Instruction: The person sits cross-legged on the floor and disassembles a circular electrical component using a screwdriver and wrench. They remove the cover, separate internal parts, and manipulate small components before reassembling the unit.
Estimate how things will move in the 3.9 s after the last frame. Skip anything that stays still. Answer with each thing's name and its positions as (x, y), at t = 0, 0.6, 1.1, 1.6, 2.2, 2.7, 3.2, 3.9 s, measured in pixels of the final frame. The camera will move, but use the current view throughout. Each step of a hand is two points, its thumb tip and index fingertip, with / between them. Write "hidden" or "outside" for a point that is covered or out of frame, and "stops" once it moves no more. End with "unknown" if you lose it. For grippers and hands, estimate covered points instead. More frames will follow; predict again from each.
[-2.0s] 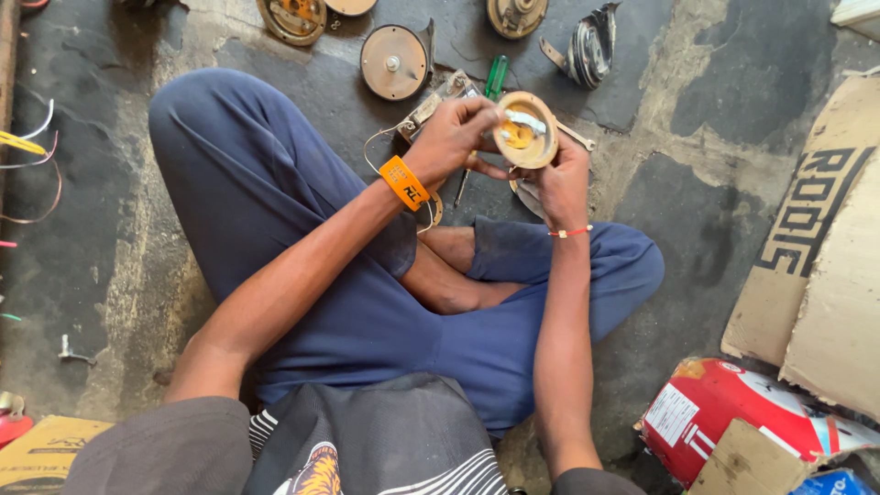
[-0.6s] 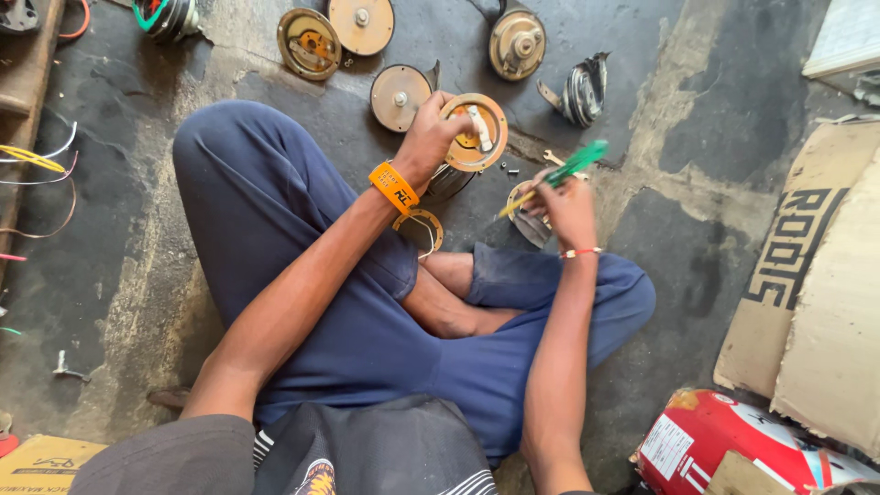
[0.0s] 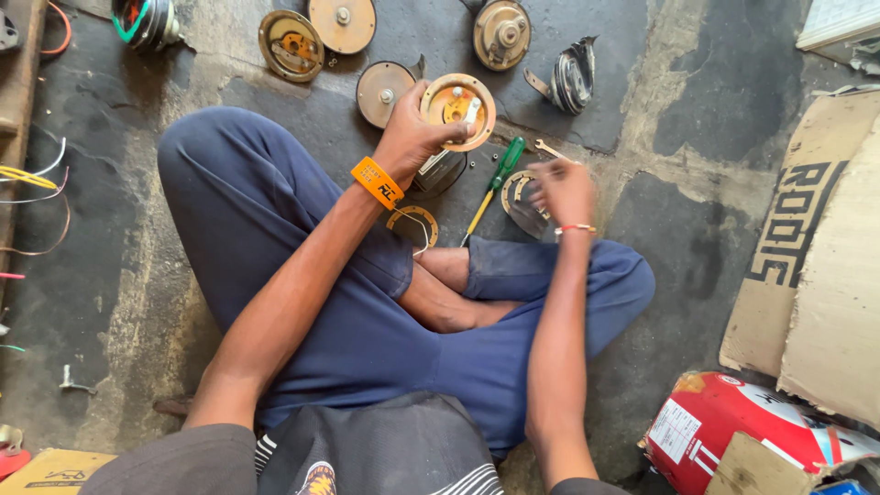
small silver open-ended wrench: (553, 151) (546, 162) (529, 138) (490, 154) (471, 163) (474, 158) stops
left hand: (473, 127)/(458, 93) (469, 127)/(474, 103) (464, 135)/(462, 85) (466, 132)/(456, 77) (468, 129)/(467, 82) (471, 134)/(474, 88) (468, 139)/(477, 99) (470, 144)/(465, 108)
right hand: (531, 168)/(533, 175) (544, 164)/(556, 158) (544, 149)/(539, 143) (492, 163)/(486, 160) (474, 168)/(465, 170) stops

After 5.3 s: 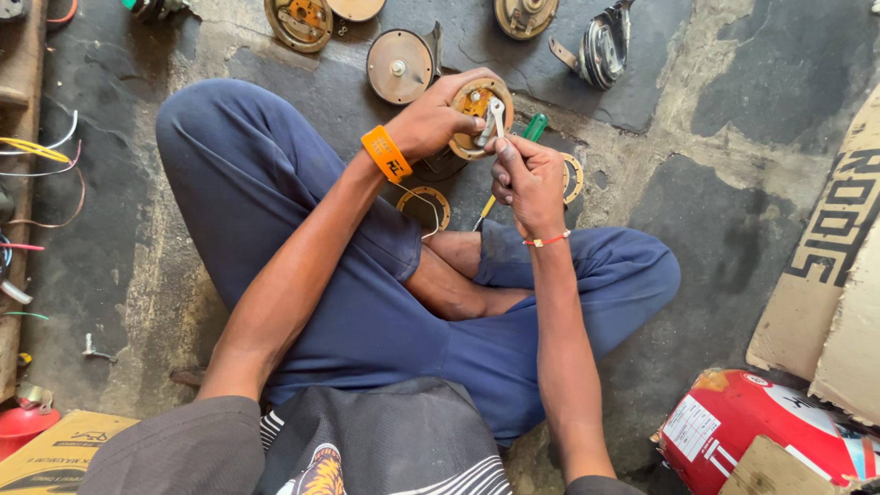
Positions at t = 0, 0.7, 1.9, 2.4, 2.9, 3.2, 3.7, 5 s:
round brass horn housing with orange interior: (480, 117) (489, 119) (507, 124) (513, 126) (504, 129) (491, 131) (472, 144) (490, 128)
small silver open-ended wrench: (500, 133) (515, 134) (495, 149) (491, 151) (479, 150) (488, 146) (504, 153) (498, 149)
left hand: (482, 131)/(500, 100) (494, 127)/(505, 83) (492, 89)/(527, 80) (498, 95)/(529, 100) (501, 94)/(523, 107) (498, 92)/(512, 117) (498, 109)/(501, 143) (474, 95)/(502, 99)
right hand: (500, 143)/(486, 152) (520, 138)/(504, 155) (503, 149)/(485, 155) (496, 154)/(477, 158) (481, 156)/(473, 168) (485, 156)/(471, 165) (504, 162)/(499, 149) (501, 156)/(479, 163)

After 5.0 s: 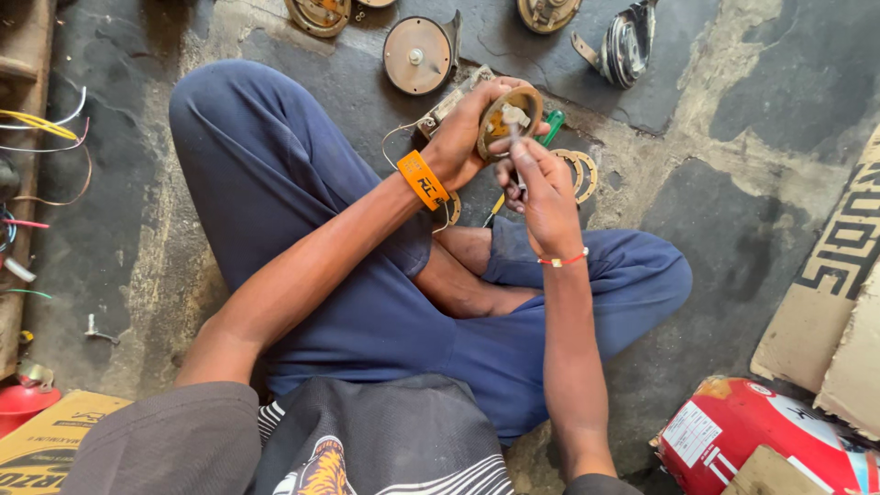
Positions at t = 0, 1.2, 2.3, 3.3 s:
round brass horn housing with orange interior: (510, 122) (524, 127) (497, 150) (510, 125)
small silver open-ended wrench: (517, 144) (499, 161) (536, 151) (505, 164)
left hand: (496, 88)/(524, 93) (522, 102)/(540, 102) (519, 112)/(524, 140) (504, 78)/(530, 94)
right hand: (520, 152)/(497, 157) (509, 160)/(496, 163) (540, 156)/(541, 145) (512, 163)/(494, 161)

